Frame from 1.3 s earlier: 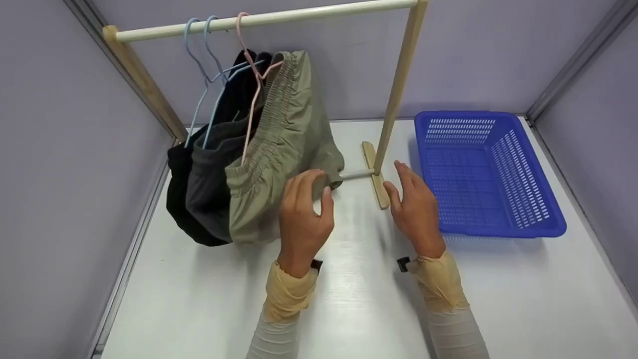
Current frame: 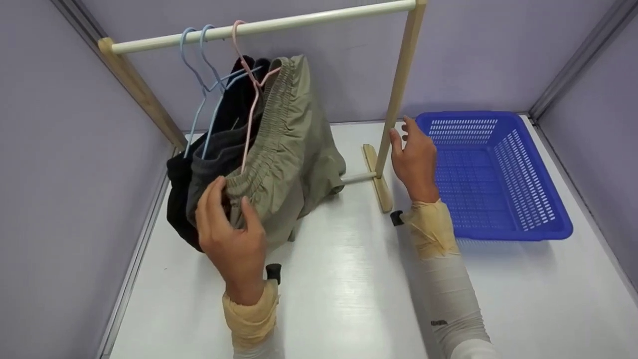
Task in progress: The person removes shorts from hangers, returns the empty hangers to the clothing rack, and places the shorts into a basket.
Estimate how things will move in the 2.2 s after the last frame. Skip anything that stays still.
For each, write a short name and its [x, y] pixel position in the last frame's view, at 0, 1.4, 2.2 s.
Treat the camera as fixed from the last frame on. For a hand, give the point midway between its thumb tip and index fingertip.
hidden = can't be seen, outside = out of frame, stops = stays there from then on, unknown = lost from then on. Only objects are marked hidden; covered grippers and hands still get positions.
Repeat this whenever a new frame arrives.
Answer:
right hand: [397, 123] [386, 115] [386, 115]

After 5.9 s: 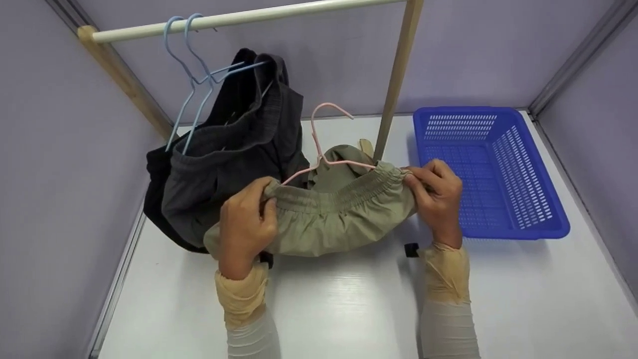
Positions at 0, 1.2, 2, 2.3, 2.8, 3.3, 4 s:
olive green shorts: [337, 214] [335, 219] [340, 219] [343, 217] [342, 214] [343, 209] [347, 205]
pink wire hanger: [322, 162] [319, 175] [313, 175] [308, 175] [301, 174] [294, 172] [290, 170]
left hand: [275, 189] [296, 187] [305, 184] [300, 183] [294, 183] [289, 182] [285, 180]
right hand: [403, 171] [373, 179] [392, 176] [403, 172] [418, 168] [431, 166] [435, 166]

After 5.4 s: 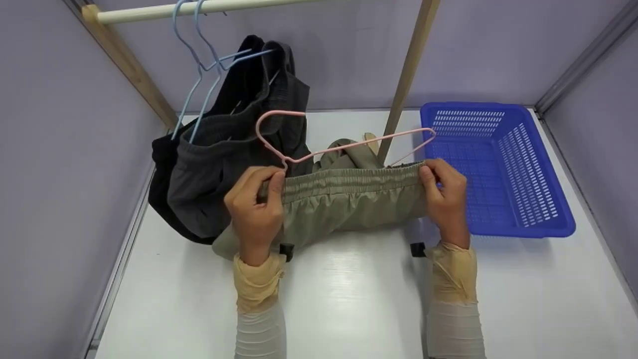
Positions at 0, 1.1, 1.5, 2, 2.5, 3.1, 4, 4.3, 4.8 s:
olive green shorts: [349, 199] [345, 207] [345, 208] [344, 211] [345, 214] [344, 213] stops
pink wire hanger: [287, 160] [293, 161] [300, 163] [314, 167] [320, 170] [321, 169] [341, 162] [354, 155] [374, 152]
left hand: [286, 171] [291, 171] [297, 172] [307, 176] [314, 179] [317, 178] [313, 178] [310, 178] [302, 177]
right hand: [420, 168] [431, 156] [435, 148] [405, 159] [397, 166] [400, 166] [418, 163] [431, 160] [448, 159]

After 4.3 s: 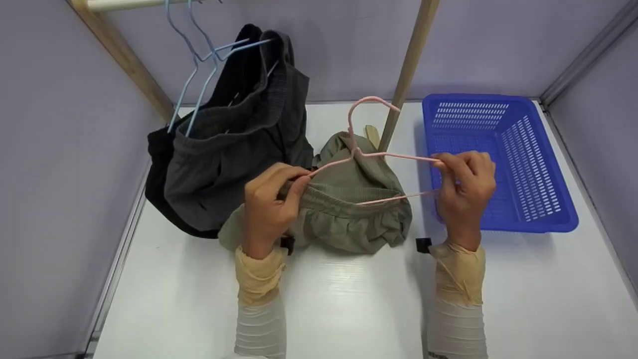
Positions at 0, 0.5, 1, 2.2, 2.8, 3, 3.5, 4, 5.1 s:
pink wire hanger: [356, 151] [377, 147] [390, 141] [400, 141] [406, 141] [403, 143] [385, 143] [366, 139] [223, 89]
left hand: [311, 174] [303, 173] [287, 172] [271, 175] [264, 179] [267, 183] [295, 186] [276, 183] [204, 177]
right hand: [434, 156] [452, 154] [465, 153] [477, 154] [481, 153] [481, 154] [461, 152] [441, 138] [392, 111]

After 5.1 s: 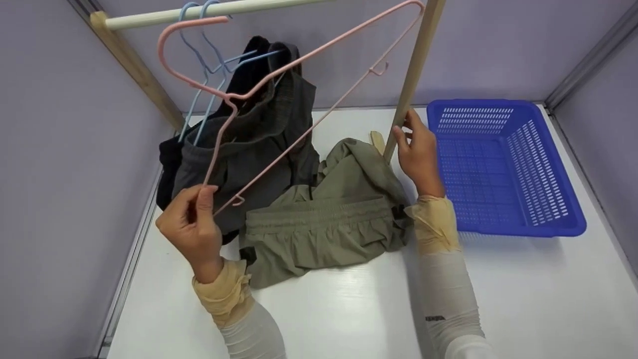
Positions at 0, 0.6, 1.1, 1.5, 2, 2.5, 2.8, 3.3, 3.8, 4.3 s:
pink wire hanger: [233, 100] [270, 75] [313, 50] [348, 51] [357, 53] [390, 50] [398, 49] [404, 46] stops
left hand: [215, 185] [231, 171] [265, 151] [295, 147] [314, 148] [350, 148] [354, 144] [352, 141] [346, 152] [335, 169]

